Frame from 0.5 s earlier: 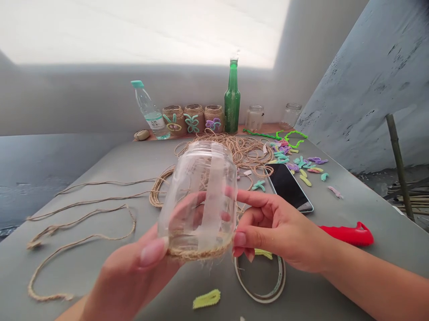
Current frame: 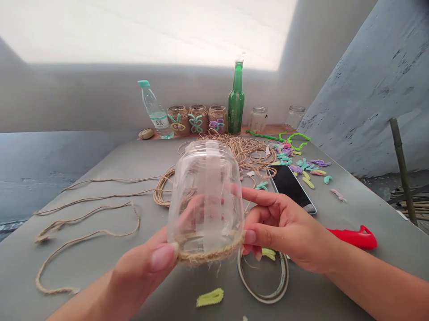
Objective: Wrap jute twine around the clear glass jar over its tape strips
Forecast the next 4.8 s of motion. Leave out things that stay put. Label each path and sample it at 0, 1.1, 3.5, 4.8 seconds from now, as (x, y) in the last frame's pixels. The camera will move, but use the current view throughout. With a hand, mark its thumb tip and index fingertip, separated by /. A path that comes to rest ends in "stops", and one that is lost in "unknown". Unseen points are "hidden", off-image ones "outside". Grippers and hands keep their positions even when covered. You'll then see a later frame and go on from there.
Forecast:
clear glass jar with tape strips: (206, 202) (204, 188) (211, 202) (207, 171)
long strand of jute twine: (240, 243) (231, 231) (229, 255) (228, 221)
left hand: (178, 259)/(220, 202) (201, 232)/(201, 181) (177, 206)/(213, 185) (196, 198)/(214, 190)
right hand: (242, 239)/(226, 191) (238, 238)/(235, 179) (233, 239)/(223, 200) (242, 225)/(242, 176)

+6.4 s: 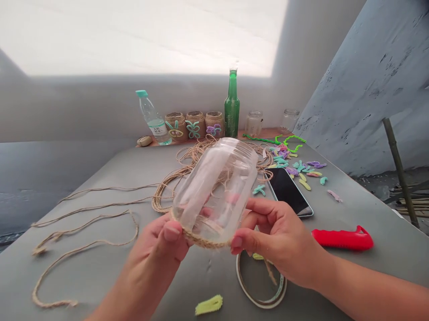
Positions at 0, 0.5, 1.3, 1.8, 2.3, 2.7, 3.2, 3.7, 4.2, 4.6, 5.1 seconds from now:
clear glass jar with tape strips: (216, 193) (223, 181) (201, 182) (208, 189) (211, 199) (220, 176) (209, 183) (213, 188) (220, 182) (209, 186) (200, 182)
long strand of jute twine: (229, 243) (234, 227) (230, 228) (235, 232) (242, 250) (240, 221) (230, 227) (234, 236) (236, 225) (231, 228) (225, 220)
right hand: (229, 245)/(223, 203) (234, 226)/(235, 189) (241, 226)/(235, 185) (240, 223)/(242, 191) (242, 243)/(223, 204) (240, 219)/(237, 186) (231, 232)/(231, 189) (237, 231)/(237, 189) (235, 223)/(232, 193) (234, 231)/(232, 195) (274, 184)/(283, 187)

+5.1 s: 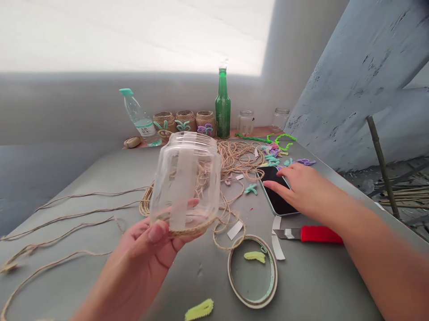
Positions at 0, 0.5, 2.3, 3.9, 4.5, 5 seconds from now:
clear glass jar with tape strips: (186, 185) (189, 187) hidden (196, 206) (197, 222) (206, 194)
long strand of jute twine: (212, 224) (213, 228) (216, 216) (226, 250) (227, 272) (221, 241)
right hand: (265, 183)/(274, 185) (263, 193)/(284, 185) (227, 228)/(227, 231) (229, 247)/(208, 193) (228, 258)/(207, 196) (224, 239)/(225, 184)

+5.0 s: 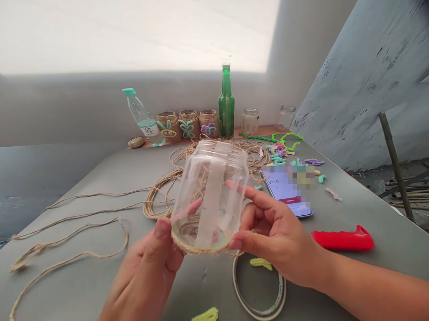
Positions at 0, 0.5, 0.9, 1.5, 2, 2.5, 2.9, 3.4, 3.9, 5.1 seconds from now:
clear glass jar with tape strips: (210, 197) (205, 199) (196, 191) (201, 200) (212, 190) (200, 195) (200, 200) (208, 202) (211, 205) (200, 208)
long strand of jute twine: (227, 248) (222, 245) (223, 237) (223, 251) (232, 236) (225, 240) (228, 241) (232, 245) (229, 251) (228, 251)
left hand: (164, 213)/(194, 202) (216, 246)/(211, 214) (188, 225)/(204, 214) (187, 236)/(211, 217) (193, 220)/(215, 214) (195, 233)/(214, 213) (185, 234)/(208, 209) (192, 226)/(228, 226) (174, 230)/(210, 219) (192, 248)/(205, 212)
right hand: (230, 247)/(230, 186) (224, 248)/(230, 190) (231, 240)/(230, 189) (228, 241)/(230, 197) (232, 235)/(230, 196) (230, 240)/(230, 193) (234, 234)/(234, 196) (232, 241)/(222, 206) (229, 247)/(226, 208) (231, 255)/(234, 206)

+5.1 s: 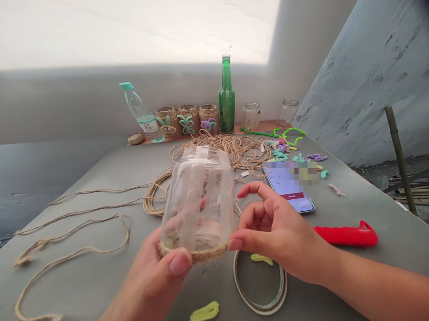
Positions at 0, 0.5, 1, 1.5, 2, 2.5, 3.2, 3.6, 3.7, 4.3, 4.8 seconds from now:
clear glass jar with tape strips: (199, 203) (202, 207) (207, 197) (204, 198) (194, 196) (199, 197) (202, 205) (213, 193) (214, 189) (199, 192) (201, 191)
long strand of jute twine: (227, 246) (224, 254) (223, 242) (218, 246) (224, 241) (223, 244) (220, 263) (231, 244) (229, 238) (224, 239) (222, 235)
left hand: (190, 244)/(203, 207) (185, 230)/(208, 205) unknown
right hand: (230, 250)/(234, 202) (223, 266)/(217, 222) (223, 247)/(223, 208) (220, 248)/(226, 204) (227, 243)/(228, 206) (225, 241)/(231, 208) (224, 268)/(217, 205) (229, 250)/(225, 204) (227, 242)/(229, 199) (225, 250)/(228, 204) (223, 250)/(226, 214)

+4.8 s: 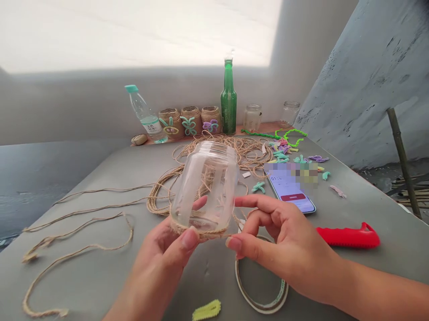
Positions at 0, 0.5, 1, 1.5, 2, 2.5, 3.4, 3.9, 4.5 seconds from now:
clear glass jar with tape strips: (204, 190) (207, 192) (209, 189) (205, 195) (203, 201) (220, 192) (200, 195) (208, 202) (217, 191)
long strand of jute twine: (225, 234) (228, 233) (229, 229) (226, 237) (228, 255) (235, 246) (225, 243) (231, 256) (225, 238)
left hand: (192, 224)/(203, 202) (198, 230)/(204, 201) (190, 213)/(213, 203) (195, 221)/(212, 207) (172, 229)/(208, 207) (180, 218)/(214, 206) (191, 227)/(211, 210) (180, 226)/(220, 222) (187, 219)/(212, 206)
right hand: (225, 247)/(228, 213) (230, 228)/(229, 206) (229, 227)/(233, 206) (228, 239)/(234, 209) (228, 253)/(232, 204) (233, 249)/(233, 197) (229, 244)/(231, 200) (228, 256)/(226, 213) (226, 241)/(233, 204)

